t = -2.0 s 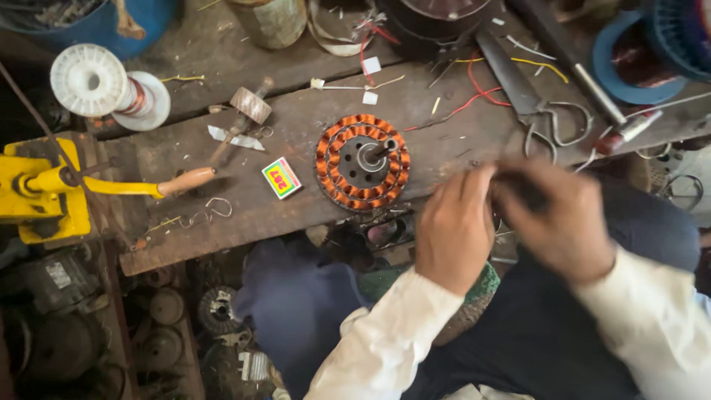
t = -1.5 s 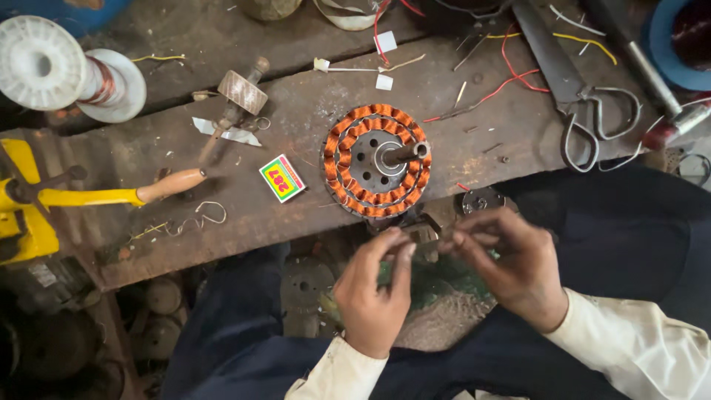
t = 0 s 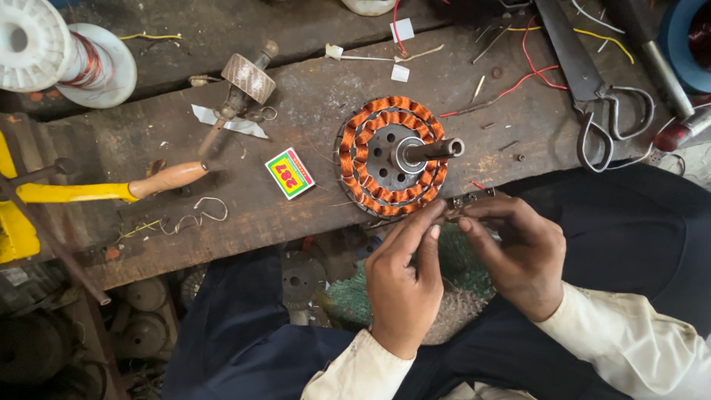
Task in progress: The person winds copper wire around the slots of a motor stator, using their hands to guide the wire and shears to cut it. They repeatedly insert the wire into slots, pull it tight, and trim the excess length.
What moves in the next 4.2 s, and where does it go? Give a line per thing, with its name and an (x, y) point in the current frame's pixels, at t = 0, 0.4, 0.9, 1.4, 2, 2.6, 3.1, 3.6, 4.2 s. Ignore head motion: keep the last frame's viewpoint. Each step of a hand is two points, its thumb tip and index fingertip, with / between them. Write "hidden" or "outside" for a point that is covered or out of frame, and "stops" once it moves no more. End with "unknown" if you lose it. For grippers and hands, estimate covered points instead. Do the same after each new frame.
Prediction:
left hand: (433, 227)/(439, 203) (430, 228)/(437, 202) (431, 230)/(424, 198) (436, 221)/(437, 193) (435, 216)/(434, 193) (429, 237)/(425, 216) (430, 233)/(427, 220) (433, 233)/(429, 218) (417, 227)/(405, 226)
right hand: (467, 225)/(476, 209) (457, 225)/(469, 211) (451, 217)/(463, 203) (454, 218)/(460, 200) (448, 212)/(450, 191) (453, 222)/(439, 211) (443, 228)/(437, 208) (446, 228)/(445, 209) (444, 210)/(448, 197)

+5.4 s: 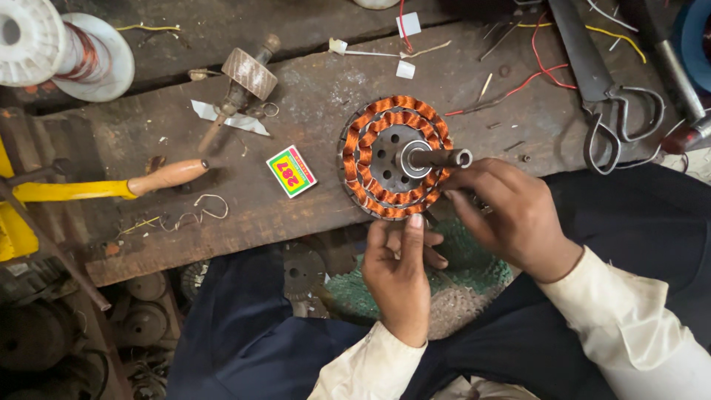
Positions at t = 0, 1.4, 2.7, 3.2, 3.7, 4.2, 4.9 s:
copper-wound motor stator: (397, 157) (388, 147) (390, 146) (394, 151) (394, 146) stops
large metal shears: (597, 91) (597, 91) (623, 126) (691, 252) outside (617, 173) (572, 186)
left hand: (414, 221)/(414, 217) (396, 203)/(372, 179) (393, 197)/(364, 174) (398, 201)/(375, 178) (400, 197)/(377, 174) (401, 194)/(374, 171) (393, 197)/(368, 174)
right hand: (454, 196)/(453, 179) (437, 211)/(419, 191) (638, 160)/(667, 81) (663, 281)/(669, 258) outside (600, 185)/(613, 153) (571, 188)/(548, 177)

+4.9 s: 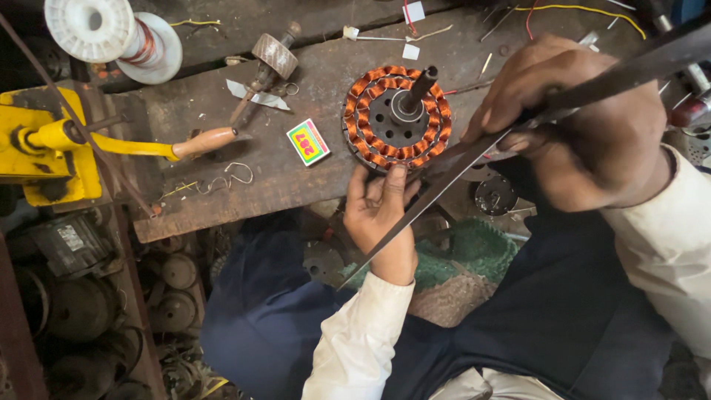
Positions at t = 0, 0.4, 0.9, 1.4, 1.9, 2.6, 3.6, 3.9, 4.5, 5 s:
copper-wound motor stator: (398, 119) (398, 118) (397, 119) (395, 123) (393, 120) (394, 125) (412, 133) (397, 130) (328, 181) (346, 195)
large metal shears: (533, 117) (495, 139) (475, 153) (491, 193) (630, 125) outside hidden hidden outside outside
left hand: (398, 171)/(377, 155) (394, 172)/(381, 159) (395, 173)/(377, 157) (407, 174)/(384, 160) (411, 172)/(392, 160) (404, 168)/(397, 167) (441, 143)/(421, 112) (406, 120)/(397, 109) (296, 152)/(332, 102) (314, 158)/(363, 124)
right hand: (535, 121)/(508, 105) (525, 139)/(481, 132) (514, 157)/(470, 140) (487, 205)/(478, 180) (622, 138)/(634, 101) outside outside outside (468, 103)/(460, 73) (414, 186)/(423, 121)

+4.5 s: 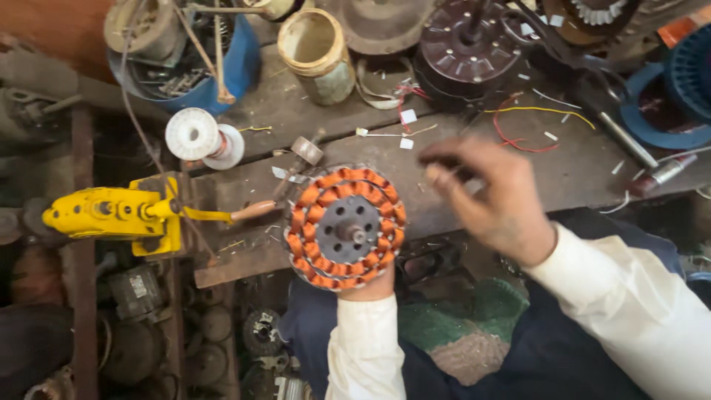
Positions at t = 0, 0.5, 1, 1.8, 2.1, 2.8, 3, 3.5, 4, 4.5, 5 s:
copper-wound motor stator: (345, 228) (356, 237) (395, 208) (404, 188) (405, 175) (413, 172) stops
left hand: (323, 207)/(349, 173) (337, 212)/(373, 187) (341, 212)/(381, 192) (388, 205)/(377, 182) (396, 200)/(388, 182) (406, 192)/(408, 171) (408, 193)/(408, 171) (410, 194)/(406, 172) (417, 190)/(407, 173) (411, 192)/(404, 183) (415, 194)/(408, 182)
right hand: (433, 173)/(427, 155) (395, 228)/(400, 186) (409, 201)/(398, 164) (418, 185)/(402, 149) (423, 184)/(404, 162) (431, 195)/(428, 183) (434, 195)/(429, 181) (443, 173)/(443, 145) (436, 185)/(433, 165) (440, 190)/(441, 171) (437, 186)/(436, 159)

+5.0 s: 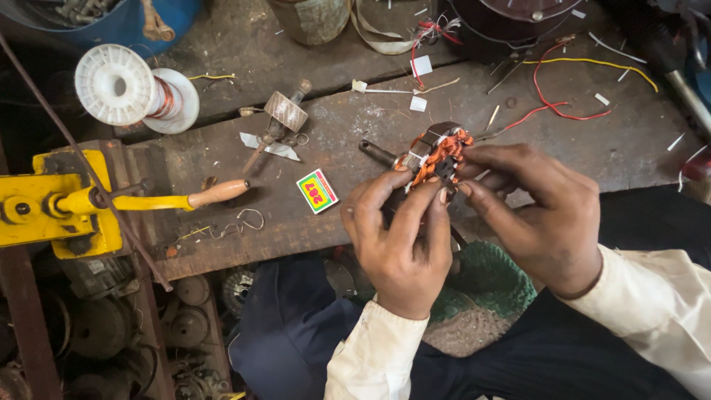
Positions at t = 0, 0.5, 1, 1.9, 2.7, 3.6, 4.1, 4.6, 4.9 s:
right hand: (468, 186)/(473, 150) (459, 189)/(454, 166) (457, 176)/(446, 178) (458, 178)/(460, 175) (469, 171)/(460, 171) (491, 152)/(481, 156) (481, 168)/(462, 182) (460, 191)/(466, 175) (484, 171)/(489, 160)

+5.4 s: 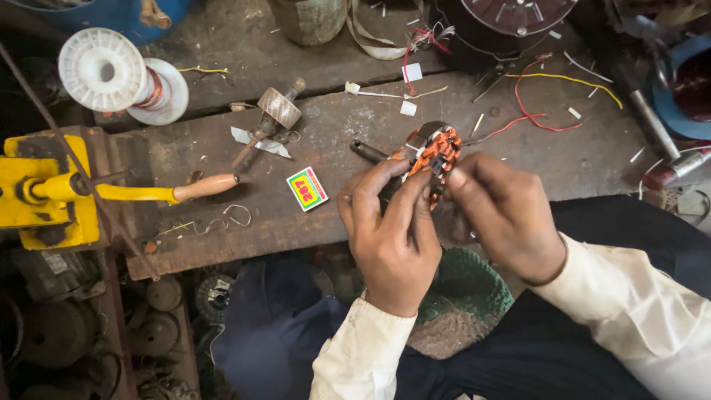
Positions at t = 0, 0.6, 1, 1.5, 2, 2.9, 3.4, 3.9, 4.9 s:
right hand: (459, 182)/(451, 194) (453, 180)/(466, 168) (456, 175)/(464, 165) (451, 190)/(456, 181) (447, 189)/(454, 182) (453, 193)/(458, 180) (455, 175)/(458, 165) (451, 166)/(458, 166) (453, 177)/(458, 167)

